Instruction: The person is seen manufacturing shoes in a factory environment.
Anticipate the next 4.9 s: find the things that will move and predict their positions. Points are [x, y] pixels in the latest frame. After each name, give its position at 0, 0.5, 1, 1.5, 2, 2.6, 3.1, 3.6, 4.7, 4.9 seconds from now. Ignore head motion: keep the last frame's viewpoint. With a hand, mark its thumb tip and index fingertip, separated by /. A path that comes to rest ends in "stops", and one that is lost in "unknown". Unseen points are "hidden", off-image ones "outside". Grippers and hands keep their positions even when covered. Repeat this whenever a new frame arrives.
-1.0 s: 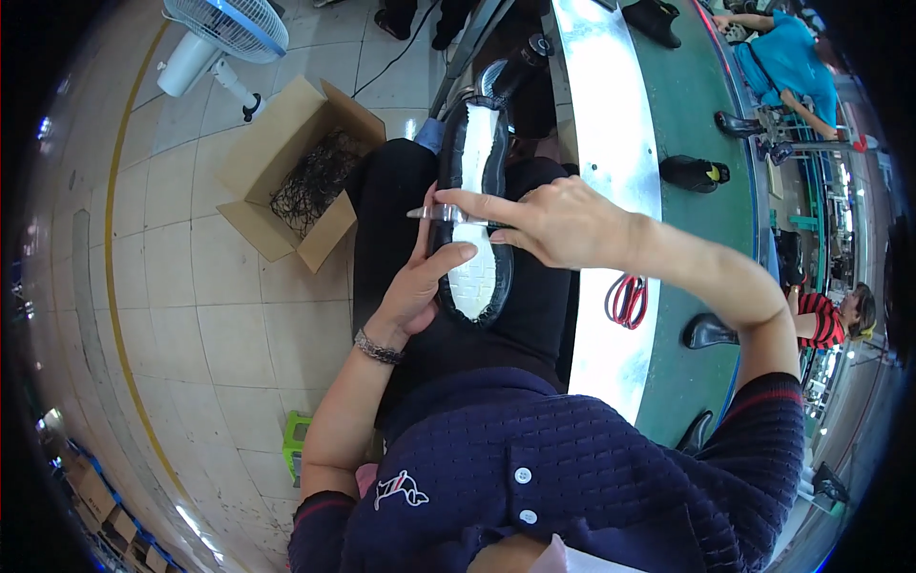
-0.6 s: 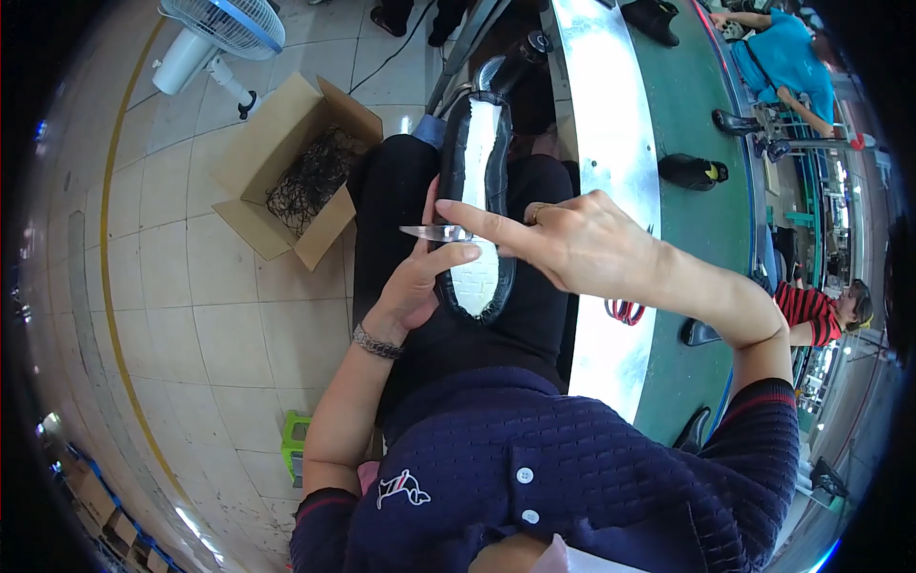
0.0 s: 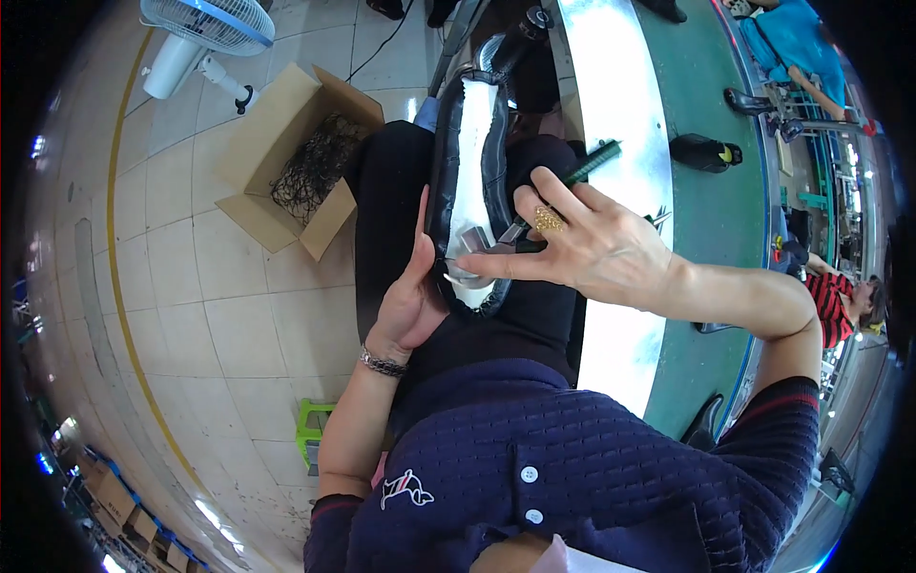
black leather ankle boot: [471, 193] [465, 188] [474, 189] [479, 197] [496, 228] [506, 273] [502, 274] [492, 264] stops
green-handled lasting pliers: [518, 229] [466, 283] [465, 268] [538, 142] [595, 290] [558, 324] [545, 309] [537, 319] [535, 295] [539, 298]
left hand: [416, 233]/[447, 205] [455, 253]/[428, 203] [486, 296]/[480, 262] [477, 179]/[463, 149] [494, 311]/[454, 177] [513, 231]/[492, 213] [509, 226]/[498, 220] [498, 210]/[493, 214] [496, 222]/[487, 227] [497, 215]/[488, 224]
right hand: [549, 228]/[464, 255] [556, 278]/[465, 251] [516, 286]/[445, 259] [545, 192]/[531, 126] [577, 309]/[571, 295] [538, 306]/[556, 353] [523, 318]/[567, 350] [522, 331]/[556, 359] [521, 300]/[531, 307] [522, 291]/[533, 314]

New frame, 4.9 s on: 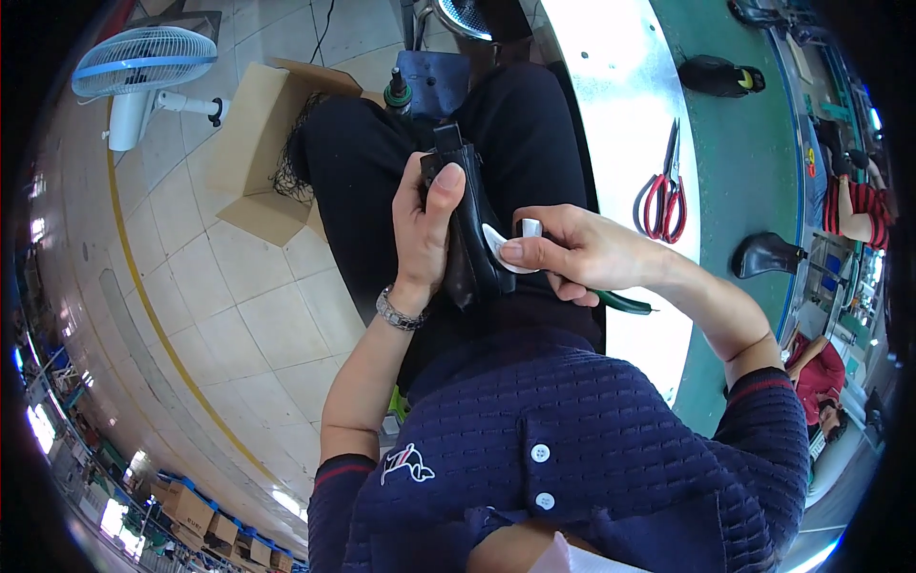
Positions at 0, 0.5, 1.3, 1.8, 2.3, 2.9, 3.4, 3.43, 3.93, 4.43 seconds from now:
black leather ankle boot: [469, 223] [477, 236] [485, 218] [499, 246] [538, 252] [581, 256] [600, 222] [595, 218] [747, 302] [763, 237]
green-handled lasting pliers: [527, 255] [536, 284] [640, 160] stops
left hand: [455, 167]/[456, 176] [472, 182]/[470, 185] [467, 165]/[467, 169] [454, 205]/[473, 168] [420, 181]/[491, 175] [583, 381]/[624, 329] [628, 336]/[649, 313] [628, 332]/[642, 315] [591, 247]/[614, 207] [586, 240]/[604, 210]
right hand: [503, 250]/[530, 271] [520, 296]/[542, 289] [565, 199]/[563, 163] [526, 300]/[545, 262] [573, 285]/[573, 248] [621, 148]/[576, 145] [624, 180]/[571, 158] [629, 189]/[571, 156] [768, 300]/[760, 291] [777, 220]/[800, 234]

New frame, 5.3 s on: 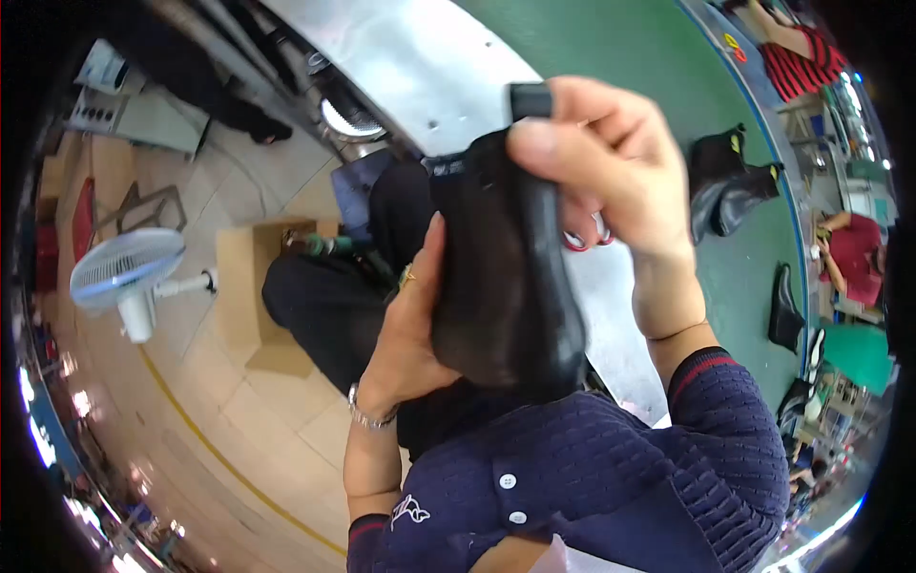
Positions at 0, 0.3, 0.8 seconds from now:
black leather ankle boot: [508, 265] [408, 290] [322, 320]
left hand: [480, 332]/[427, 223] [434, 351]/[367, 279] [320, 369]/[327, 347]
right hand: [538, 112]/[566, 161] [345, 227]/[350, 247] [534, 196]/[539, 162]

